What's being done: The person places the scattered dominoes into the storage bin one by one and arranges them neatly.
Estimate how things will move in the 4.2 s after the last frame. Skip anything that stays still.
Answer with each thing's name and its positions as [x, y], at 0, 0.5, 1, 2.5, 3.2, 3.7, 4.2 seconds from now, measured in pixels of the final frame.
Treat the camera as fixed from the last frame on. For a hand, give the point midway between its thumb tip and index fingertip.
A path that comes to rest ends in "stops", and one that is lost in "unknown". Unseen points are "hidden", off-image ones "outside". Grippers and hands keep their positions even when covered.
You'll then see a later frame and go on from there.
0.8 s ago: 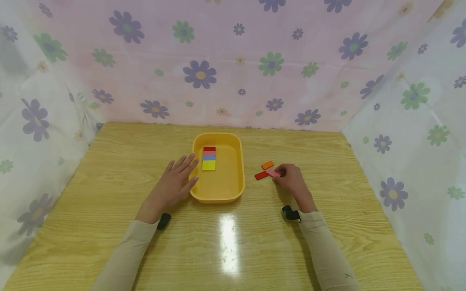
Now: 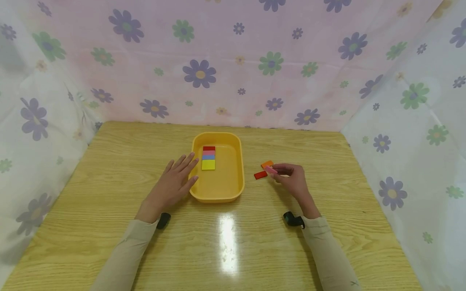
pink domino: [271, 171] [264, 172] [255, 175] [210, 151] [211, 175] stops
right hand: [267, 171] [261, 172] [254, 173] [209, 148] [211, 172] stops

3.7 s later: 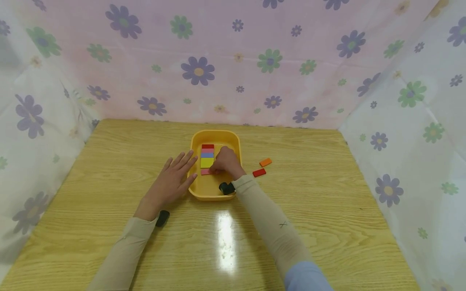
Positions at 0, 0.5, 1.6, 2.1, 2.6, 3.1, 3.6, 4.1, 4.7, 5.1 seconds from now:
right hand: [208, 170] [207, 170] [215, 146] [244, 147] [253, 166] [254, 175] stops

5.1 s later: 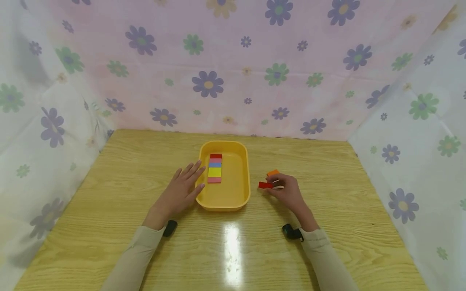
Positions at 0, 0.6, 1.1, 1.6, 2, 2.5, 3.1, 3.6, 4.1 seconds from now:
red domino: [265, 185] [259, 187] [256, 185] [240, 186] [223, 178] [215, 168] [218, 186] stops
right hand: [261, 185] [257, 186] [256, 184] [240, 182] [223, 175] [212, 164] [216, 182] stops

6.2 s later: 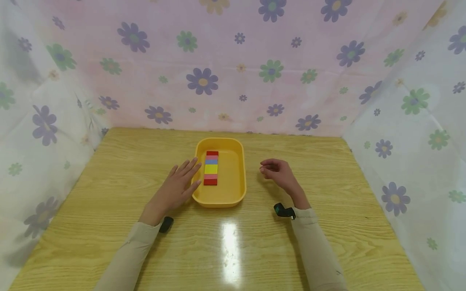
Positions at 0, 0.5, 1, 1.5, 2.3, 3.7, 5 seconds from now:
orange domino: [268, 170] [268, 170] [268, 169] [268, 170] [269, 169] [267, 166] [253, 175]
right hand: [257, 167] [268, 168] [268, 167] [265, 168] [265, 170] [263, 168] [253, 172]

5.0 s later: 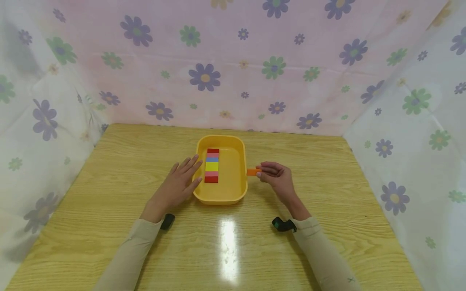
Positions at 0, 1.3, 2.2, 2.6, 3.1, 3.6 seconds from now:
orange domino: [254, 172] [227, 165] [211, 173] [210, 182] stops
right hand: [254, 169] [228, 165] [210, 169] [209, 176] stops

